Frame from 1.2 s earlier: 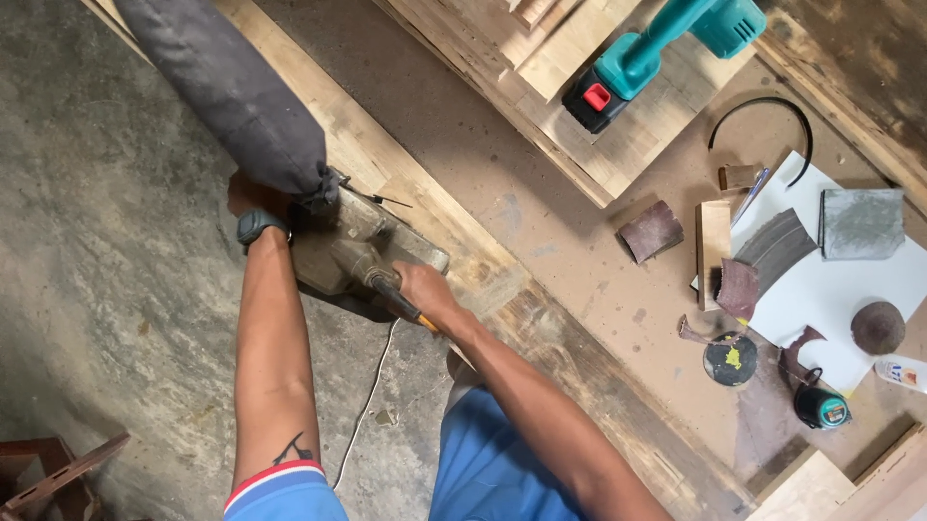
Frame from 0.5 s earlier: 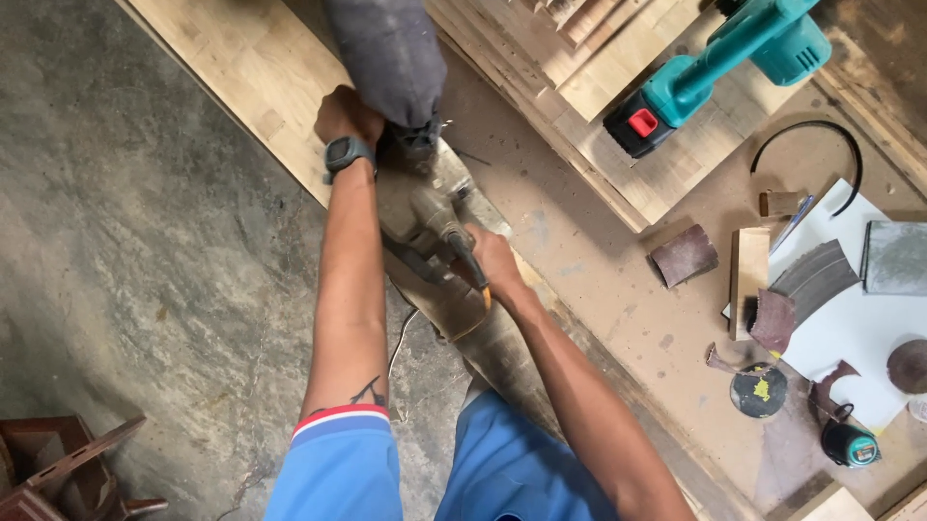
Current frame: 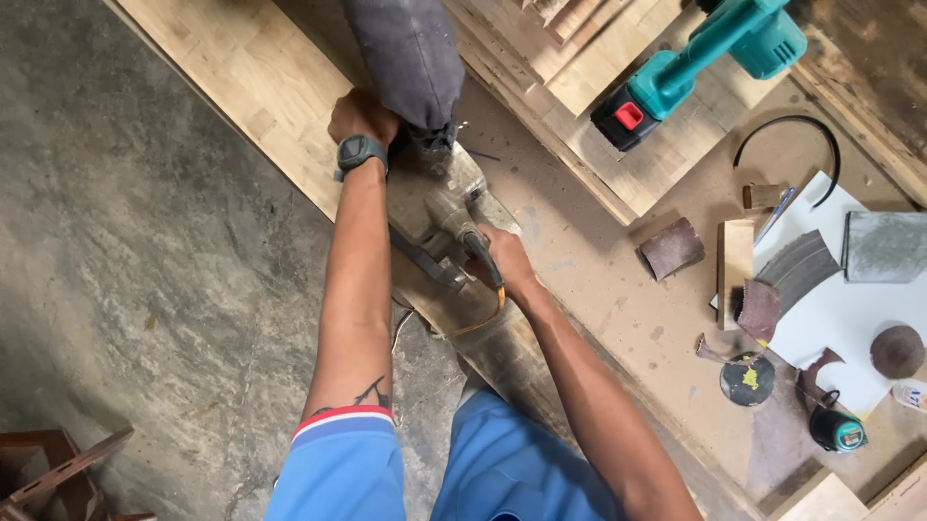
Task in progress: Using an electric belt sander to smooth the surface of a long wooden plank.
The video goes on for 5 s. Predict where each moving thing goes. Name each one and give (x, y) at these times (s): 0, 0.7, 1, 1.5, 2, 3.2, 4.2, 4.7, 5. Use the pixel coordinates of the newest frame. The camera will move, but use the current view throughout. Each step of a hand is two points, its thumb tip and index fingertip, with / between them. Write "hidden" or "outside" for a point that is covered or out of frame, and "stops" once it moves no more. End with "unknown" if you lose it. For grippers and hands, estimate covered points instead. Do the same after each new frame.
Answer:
electric belt sander with gray dust bag: (433, 195) (370, 228) (346, 237) (363, 222) (406, 193) (385, 237) (359, 225) (419, 196) (450, 206)
left hand: (388, 111)/(375, 114) (308, 156)/(298, 157) (276, 176)/(270, 179) (296, 137)/(291, 141) (356, 101)/(343, 108) (327, 168)/(315, 170) (293, 136)/(290, 147) (365, 114)/(352, 118) (402, 115)/(390, 122)
right hand: (461, 262)/(468, 239) (414, 277)/(407, 280) (388, 289)/(392, 289) (402, 274)/(403, 270) (436, 240)/(437, 239) (428, 284)/(424, 277) (400, 272)/(401, 264) (439, 252)/(447, 248) (468, 268)/(478, 259)

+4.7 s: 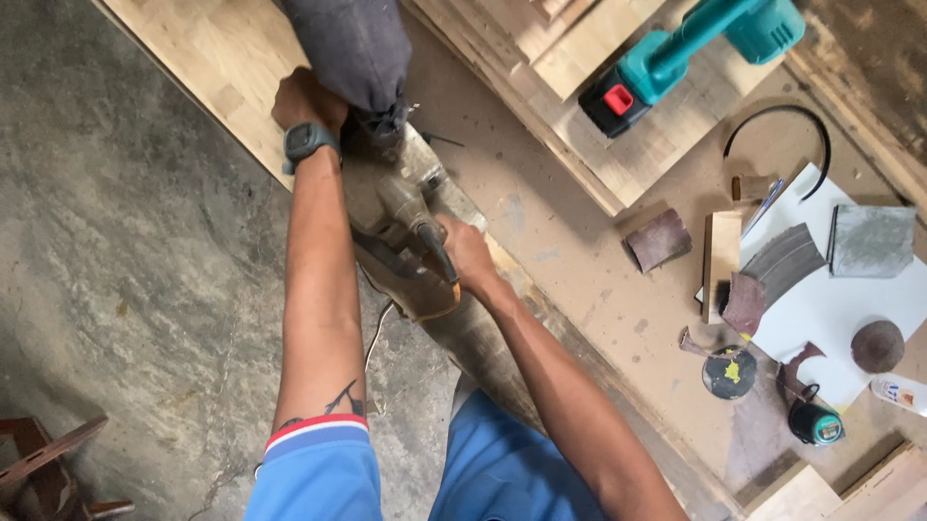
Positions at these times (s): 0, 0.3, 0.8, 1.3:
electric belt sander with gray dust bag: (395, 184) (428, 195) (429, 232) (387, 211)
left hand: (338, 95)/(324, 100) (377, 97)/(365, 104) (372, 148)/(364, 139) (352, 178)/(340, 159)
right hand: (416, 244)/(424, 239) (447, 261)/(457, 251) (465, 291)/(458, 288) (408, 267)/(402, 264)

